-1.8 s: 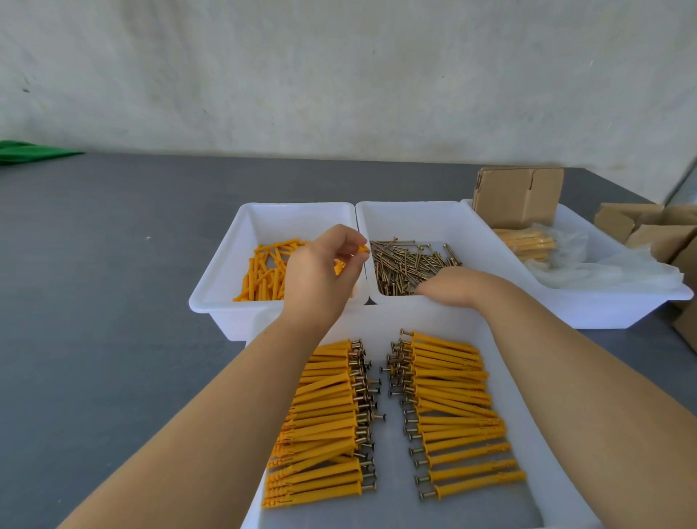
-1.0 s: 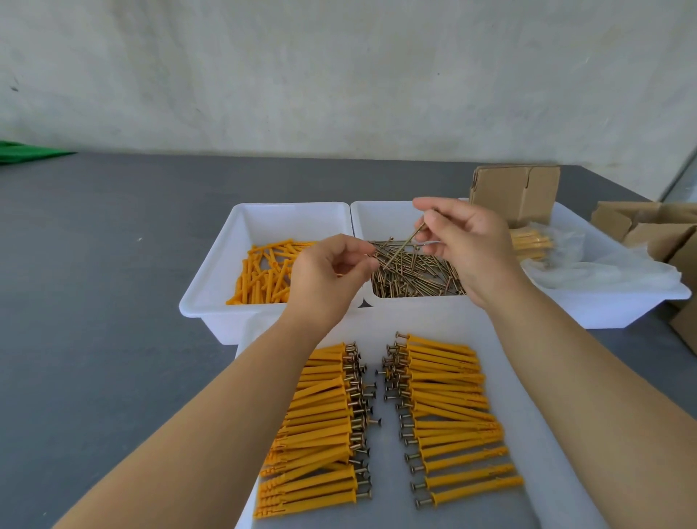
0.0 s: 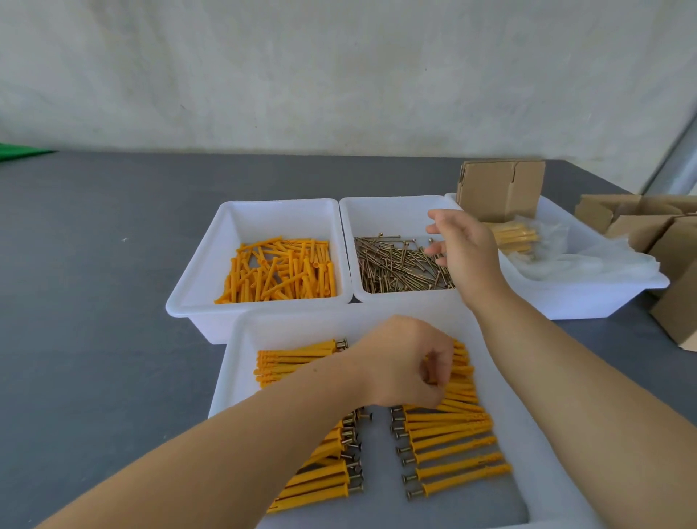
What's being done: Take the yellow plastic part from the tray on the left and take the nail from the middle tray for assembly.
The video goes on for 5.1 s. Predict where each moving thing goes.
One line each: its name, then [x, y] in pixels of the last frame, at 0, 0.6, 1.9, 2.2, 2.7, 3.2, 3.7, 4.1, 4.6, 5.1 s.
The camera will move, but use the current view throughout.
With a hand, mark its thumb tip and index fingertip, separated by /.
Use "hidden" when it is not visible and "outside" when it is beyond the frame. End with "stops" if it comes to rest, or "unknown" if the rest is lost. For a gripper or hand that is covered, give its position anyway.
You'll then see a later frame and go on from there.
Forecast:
yellow plastic anchor sleeve: hidden hidden [308, 252] [360, 321] [364, 322] [384, 332] hidden hidden hidden hidden
metal nail: hidden hidden [404, 263] [401, 247] [402, 247] [403, 283] hidden hidden hidden hidden
left hand: [435, 388]/[441, 382] [344, 264]/[344, 260] [321, 241]/[333, 232] [380, 279]/[384, 264] [383, 280]/[386, 254] [400, 294]/[411, 277] [427, 389]/[429, 382] [363, 263]/[353, 270] [330, 277]/[309, 298] [294, 257]/[286, 214]
right hand: [441, 214]/[427, 212] [404, 283]/[404, 292] [407, 231]/[401, 242] [426, 206]/[410, 219] [426, 204]/[411, 215] [422, 210]/[406, 218] [422, 223]/[412, 225] [406, 273]/[413, 278] [402, 285]/[420, 298] [422, 250]/[412, 246]

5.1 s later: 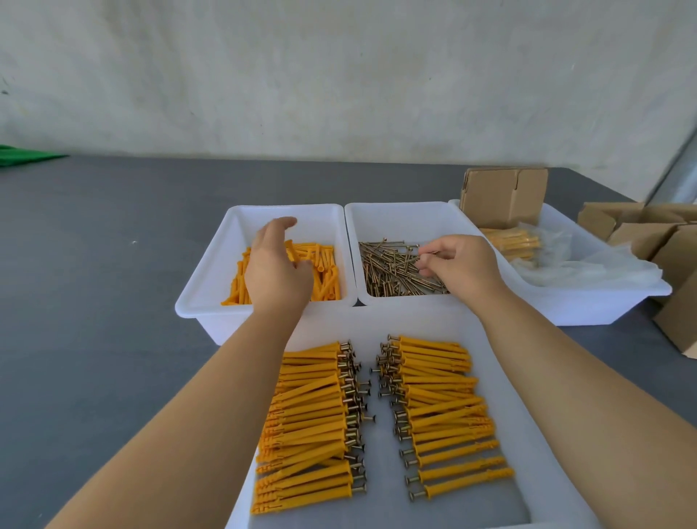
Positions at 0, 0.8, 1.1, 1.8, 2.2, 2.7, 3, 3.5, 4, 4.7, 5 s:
yellow plastic anchor sleeve: [292, 252] hidden hidden [368, 318] [370, 314] [448, 353] [440, 380] [457, 416] stops
metal nail: hidden [404, 235] [409, 255] [409, 247] [405, 258] [414, 315] [418, 365] [425, 448] stops
metal nail: hidden hidden hidden hidden hidden hidden hidden hidden hidden [415, 271] [431, 251]
left hand: [300, 261]/[292, 219] [381, 271]/[373, 230] [387, 278]/[381, 244] [388, 278]/[386, 250] [392, 278]/[388, 249] [424, 326]/[419, 315] [423, 370]/[430, 368] [365, 271]/[369, 269] [325, 284]/[306, 287] [312, 273]/[313, 272] [312, 257]/[318, 213]
right hand: [426, 255]/[416, 251] [415, 225]/[406, 231] [396, 240]/[396, 249] [416, 223]/[406, 241] [411, 216]/[382, 274] [438, 221]/[425, 231] [423, 238]/[414, 243] [420, 263]/[414, 265] [407, 288]/[406, 296] [402, 278]/[424, 296] [434, 225]/[423, 229]

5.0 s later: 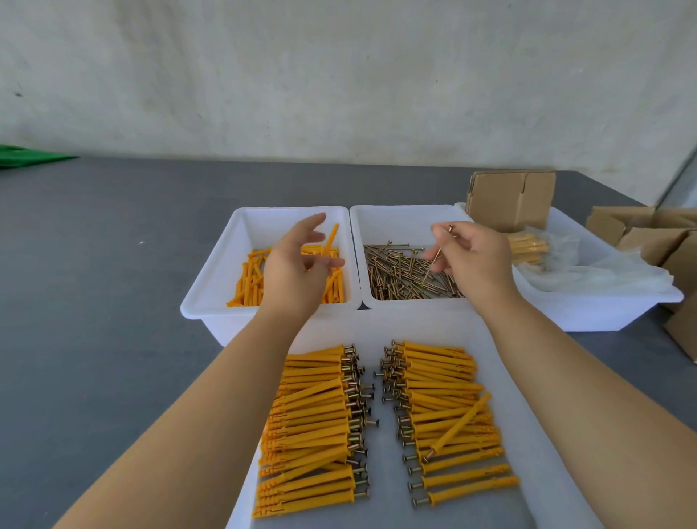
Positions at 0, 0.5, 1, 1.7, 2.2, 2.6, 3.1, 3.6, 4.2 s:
yellow plastic anchor sleeve: [328, 244] [363, 297] [411, 287] [406, 310] [393, 323] [392, 314] [454, 383] hidden hidden
metal nail: [437, 255] [426, 257] [426, 258] [427, 261] [425, 258] [405, 268] hidden hidden hidden
left hand: [317, 259]/[324, 216] [376, 266]/[390, 265] [393, 282]/[382, 285] [415, 286]/[442, 298] [405, 291]/[427, 290] [407, 276]/[425, 278] [437, 373]/[442, 364] [334, 269]/[335, 274] [333, 288]/[323, 309]
right hand: [440, 229]/[428, 233] [430, 218]/[422, 212] [438, 217]/[425, 210] [433, 217]/[423, 217] [438, 215]/[432, 216] [420, 214]/[389, 249] [467, 213]/[436, 231] [396, 283]/[406, 283] [399, 291]/[415, 309]

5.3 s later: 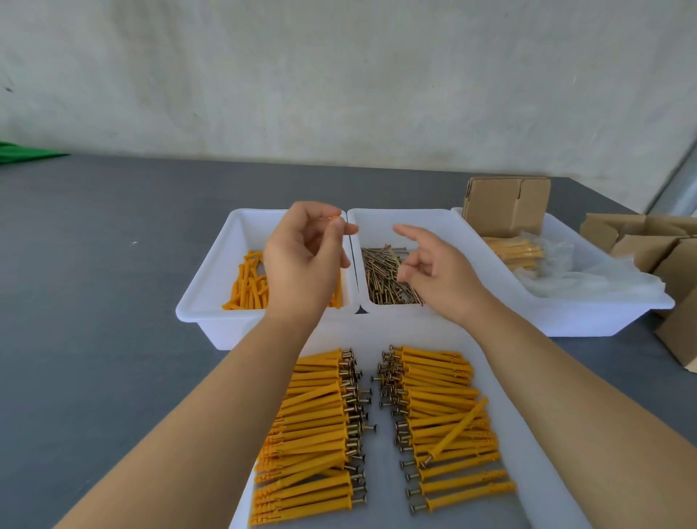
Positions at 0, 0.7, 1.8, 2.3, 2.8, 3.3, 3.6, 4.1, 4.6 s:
yellow plastic anchor sleeve: [330, 221] [377, 316] hidden hidden hidden hidden hidden hidden hidden
metal nail: [412, 284] [390, 274] hidden hidden hidden hidden hidden hidden hidden
yellow plastic anchor sleeve: hidden hidden hidden hidden [307, 249] [338, 263] [335, 273] [367, 305] [403, 342]
left hand: [332, 223]/[336, 220] [389, 281]/[386, 254] [373, 274]/[379, 272] [331, 295]/[317, 313] [332, 265]/[320, 254] [336, 263]/[338, 220] [355, 262]/[368, 262] [378, 284]/[379, 270] [410, 300]/[418, 281]
right hand: [399, 268]/[392, 228] [411, 232]/[391, 241] [413, 295]/[414, 303] [399, 297]/[421, 315] [405, 280]/[407, 299] [410, 241]/[394, 263] [396, 252]/[401, 263] [381, 267]/[384, 276] [453, 216]/[459, 191]

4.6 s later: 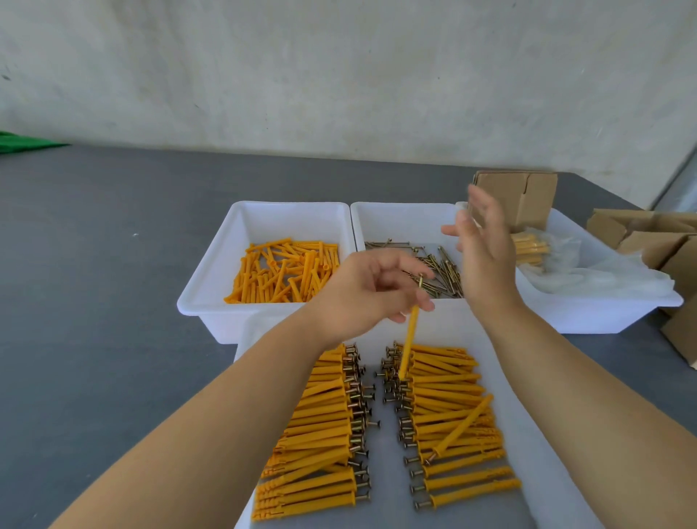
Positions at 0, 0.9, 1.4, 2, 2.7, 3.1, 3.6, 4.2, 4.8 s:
yellow plastic anchor sleeve: hidden hidden hidden hidden [362, 314] [366, 310] [413, 345] [462, 406] hidden
metal nail: hidden hidden hidden hidden [422, 257] [421, 258] [434, 293] hidden hidden
left hand: [416, 295]/[425, 276] [399, 280]/[394, 284] [326, 289]/[313, 293] [347, 282]/[329, 308] [389, 281]/[405, 285] [389, 277]/[407, 284] [434, 305]/[440, 301] [441, 393]/[433, 387] [482, 442]/[450, 415]
right hand: [462, 209]/[468, 185] [425, 273]/[418, 275] [421, 295]/[418, 315] [412, 291]/[408, 295] [447, 219]/[446, 226] [441, 219]/[441, 225] [473, 216]/[455, 216] [463, 227]/[444, 229] [453, 233]/[435, 236]

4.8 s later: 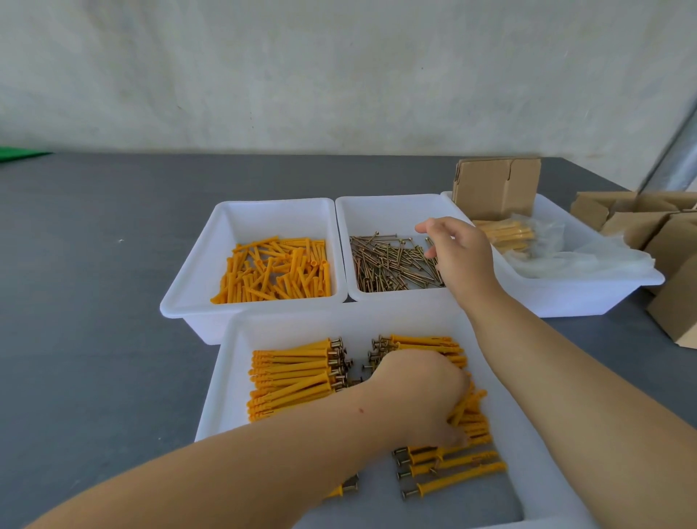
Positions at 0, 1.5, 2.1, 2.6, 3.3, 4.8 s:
yellow plastic anchor sleeve: [460, 412] [446, 430] stops
yellow plastic anchor sleeve: hidden hidden hidden [304, 269] [358, 310] hidden
metal nail: hidden hidden hidden [426, 241] [398, 231] hidden
left hand: [466, 428]/[435, 403] [305, 285]/[297, 299] [283, 281]/[292, 281] [314, 273]/[300, 272] [386, 268]/[392, 251] [444, 383]/[419, 371]
right hand: [433, 222]/[416, 226] [397, 287]/[407, 301] [412, 265]/[405, 263] [425, 256]/[431, 206] [396, 225]/[403, 194] [416, 235]/[410, 249]

